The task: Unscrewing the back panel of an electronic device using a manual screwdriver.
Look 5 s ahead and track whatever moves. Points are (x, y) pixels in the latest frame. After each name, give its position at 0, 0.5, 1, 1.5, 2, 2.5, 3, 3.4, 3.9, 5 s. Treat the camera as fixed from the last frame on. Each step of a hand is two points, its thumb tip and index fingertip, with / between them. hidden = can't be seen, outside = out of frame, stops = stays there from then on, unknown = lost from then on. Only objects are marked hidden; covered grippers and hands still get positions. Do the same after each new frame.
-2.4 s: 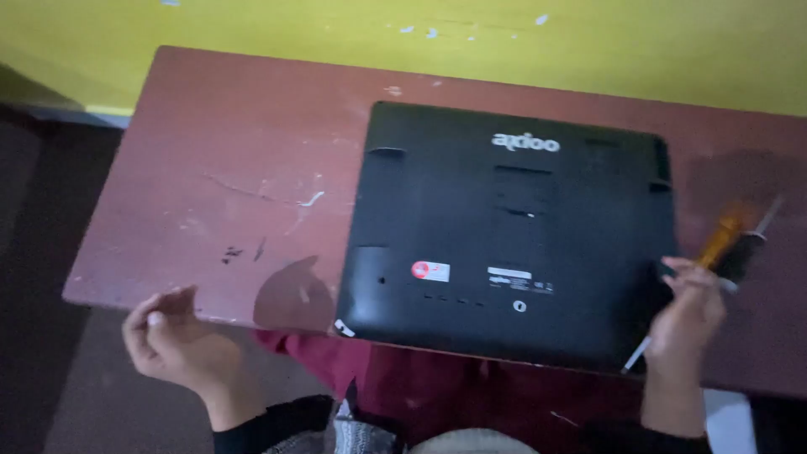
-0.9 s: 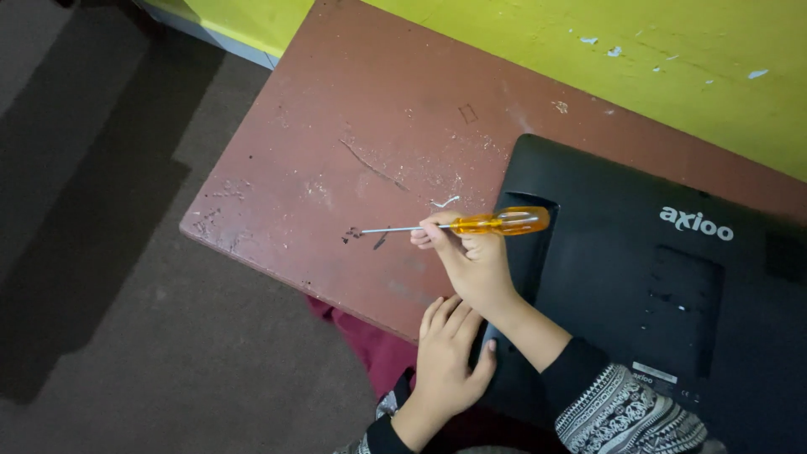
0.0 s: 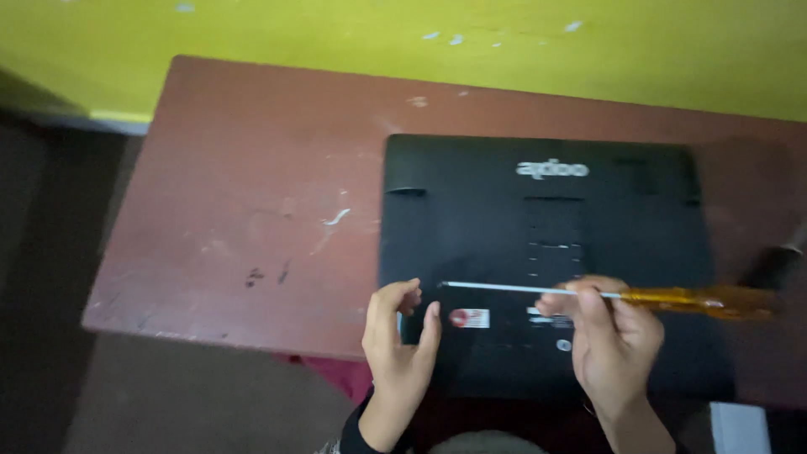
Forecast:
black Axioo all-in-one computer: (552, 262) (546, 260) (546, 260) (546, 260) (546, 260) (546, 260) (546, 260) (545, 255) (536, 251) (580, 229)
long screwdriver with orange handle: (630, 296) (777, 368) (802, 429) outside outside (768, 390) (739, 372) (768, 349) (793, 342) outside
small black screw: (443, 284) (574, 332) (584, 340) (584, 343) (615, 382) (545, 389) (528, 379) (582, 323) (604, 301) hidden
left hand: (430, 303)/(417, 285) (571, 331)/(576, 329) (563, 334)/(561, 311) (569, 342)/(565, 326) (608, 382)/(609, 381) (564, 392)/(559, 384) (548, 384)/(540, 376) (440, 314)/(425, 273) (416, 314)/(421, 298) (521, 313)/(536, 290)
right hand: (586, 291)/(573, 289) (726, 357)/(705, 348) (753, 406)/(721, 395) (763, 411)/(735, 395) (654, 384)/(635, 377) (595, 386)/(580, 381) (575, 375)/(561, 373) (638, 330)/(619, 326) (652, 306)/(632, 305) (779, 182)/(758, 188)

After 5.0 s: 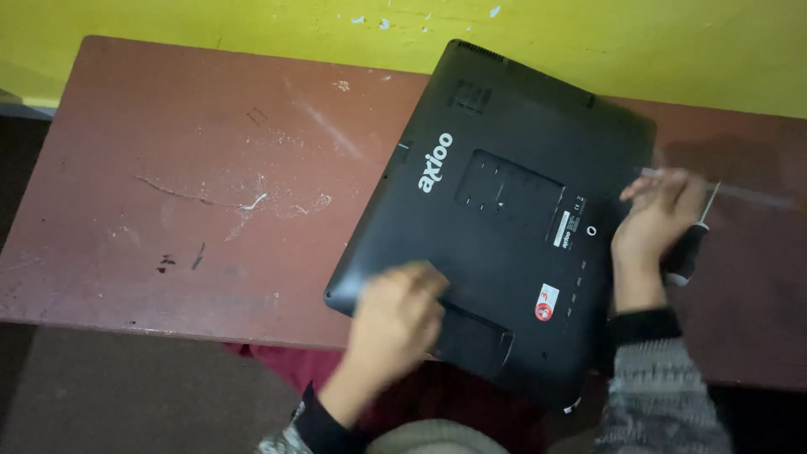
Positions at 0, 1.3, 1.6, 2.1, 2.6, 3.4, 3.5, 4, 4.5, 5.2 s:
black Axioo all-in-one computer: (504, 221) (480, 183) stops
long screwdriver with orange handle: (738, 193) (737, 162) (618, 192) (509, 224) (665, 299) (488, 287) (440, 275) (401, 273) (336, 277) (330, 295)
small black screw: hidden (587, 183) (466, 245) (378, 290) (488, 312) (382, 324) (354, 309) hidden hidden hidden
left hand: (431, 302)/(442, 279) (365, 299)/(324, 245) (219, 325)/(214, 289) (247, 307)/(235, 275) (400, 329)/(399, 304) (313, 322)/(321, 322) (261, 320)/(269, 316) (236, 308)/(242, 300) (338, 313)/(348, 318) (330, 330)/(343, 337)
right hand: (681, 173)/(666, 180) (625, 171)/(612, 182) (500, 230)/(494, 238) (404, 272)/(401, 282) (529, 304)/(518, 311) (398, 318)/(394, 322) (368, 306)/(365, 312) (361, 297)/(351, 307) (373, 291)/(360, 295) (306, 382)/(352, 342)

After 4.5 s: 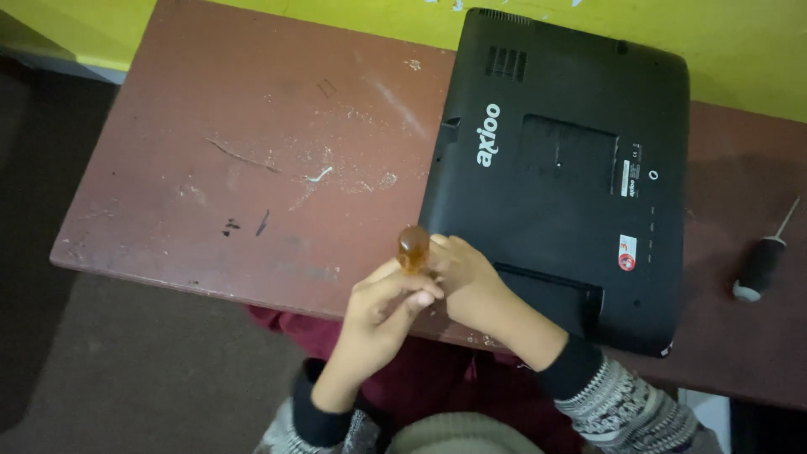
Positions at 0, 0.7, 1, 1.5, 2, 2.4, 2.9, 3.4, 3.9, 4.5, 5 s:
black Axioo all-in-one computer: (559, 179) (559, 179) (559, 179) (559, 179) (560, 186) (552, 186) (541, 194) (507, 194) (513, 189) stops
long screwdriver with orange handle: (412, 259) (422, 273) (428, 282) (395, 297) (449, 117) (462, 126) (454, 161) (444, 250) (513, 385) (550, 331) (561, 327)
small black screw: hidden hidden hidden hidden hidden hidden hidden hidden hidden (444, 321) (438, 304)
left hand: (432, 292)/(439, 298) (423, 307)/(430, 317) (425, 302)/(429, 315) (397, 304)/(400, 308) (430, 138)/(433, 137) (452, 136)/(453, 139) (440, 170)/(442, 174) (428, 270)/(431, 263) (494, 385)/(499, 393) (447, 316)/(433, 310) (442, 303)/(434, 302)
right hand: (435, 277)/(424, 280) (422, 354)/(470, 318) (393, 317)/(467, 299) (443, 313)/(444, 267) (663, 278)/(679, 266) (648, 283)/(682, 265) (653, 277)/(684, 252) (660, 205)/(661, 182) (507, 395)/(476, 345) (601, 346)/(583, 325) (572, 335)/(542, 322)

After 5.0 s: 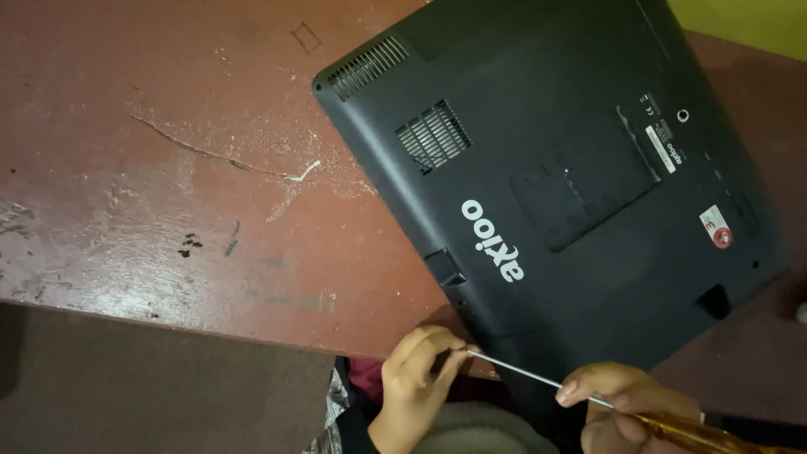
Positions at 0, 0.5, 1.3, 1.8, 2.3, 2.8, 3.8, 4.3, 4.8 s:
long screwdriver with orange handle: (630, 415) (616, 403) (571, 332) (528, 335) (537, 320) (478, 309) (521, 346) (507, 354) (510, 334)
small black screw: (465, 351) (470, 345) (459, 311) (466, 317) hidden hidden hidden hidden hidden
left hand: (470, 348)/(460, 347) (464, 339)/(460, 336) (450, 336)/(435, 316) (450, 335)/(435, 314) (481, 323)/(467, 309) (450, 303)/(465, 319) (467, 312)/(483, 324) (474, 316)/(481, 328) (469, 310)/(473, 316)
right hand: (642, 423)/(608, 408) (558, 393)/(547, 376) (528, 320)/(516, 318) (498, 332)/(496, 348) (502, 327)/(487, 326) (474, 328)/(466, 318) (475, 355)/(471, 337) (467, 361)/(468, 343) (483, 338)/(489, 350)

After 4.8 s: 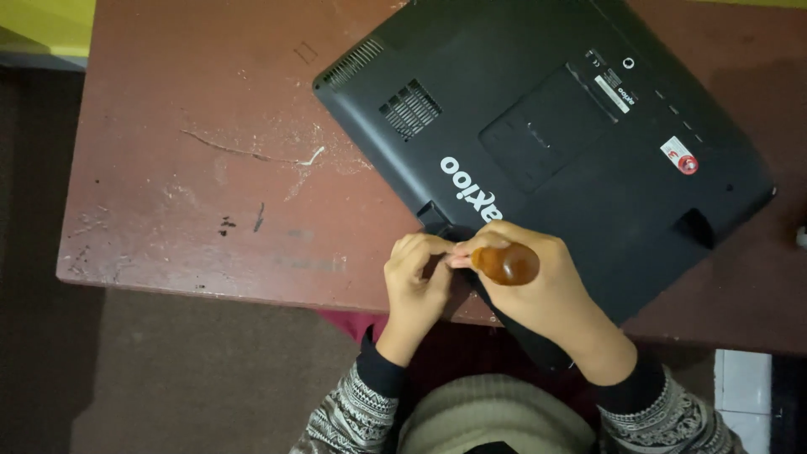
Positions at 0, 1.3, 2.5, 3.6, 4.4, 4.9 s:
black Axioo all-in-one computer: (536, 145) (536, 145) (536, 145) (534, 159) (586, 177) (586, 177)
long screwdriver with orange handle: (485, 259) hidden (483, 225) (431, 23) (446, 324) (311, 277)
left hand: (456, 253)/(457, 255) (464, 255)/(462, 270) (458, 246)/(460, 254) (397, 67)/(393, 75) (385, 312)/(389, 296) (198, 251)/(196, 238)
right hand: (455, 255)/(460, 262) (414, 301)/(513, 287) (454, 216)/(556, 256) (534, 144)/(530, 134) (394, 307)/(374, 301) (277, 265)/(263, 260)

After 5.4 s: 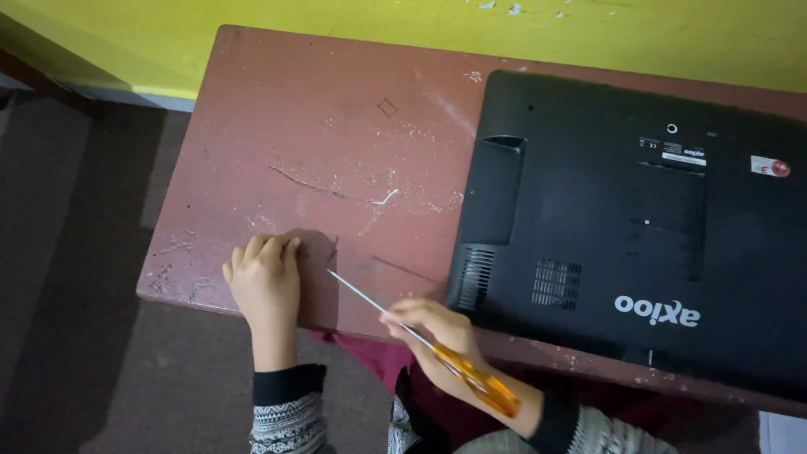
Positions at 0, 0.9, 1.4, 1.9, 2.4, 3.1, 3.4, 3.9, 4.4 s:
long screwdriver with orange handle: (438, 349) (753, 445) (717, 425) (660, 449) (632, 399) (557, 309) (524, 323) (507, 342) (485, 313)
small black screw: hidden hidden hidden (478, 378) (467, 366) (459, 310) hidden hidden hidden
left hand: (292, 240)/(286, 245) (409, 297)/(430, 301) (504, 385)/(507, 385) (467, 366)/(474, 366) (460, 362)/(465, 362) (446, 356)/(419, 317) (445, 355)/(421, 316) (461, 334)/(454, 330) (453, 312)/(467, 286)
right hand: (393, 328)/(385, 321) (695, 403)/(681, 396) (654, 401)/(641, 389) (593, 432)/(583, 417) (570, 390)/(556, 381) (515, 308)/(510, 313) (485, 321)/(480, 326) (461, 314)/(505, 334) (478, 317)/(461, 297)

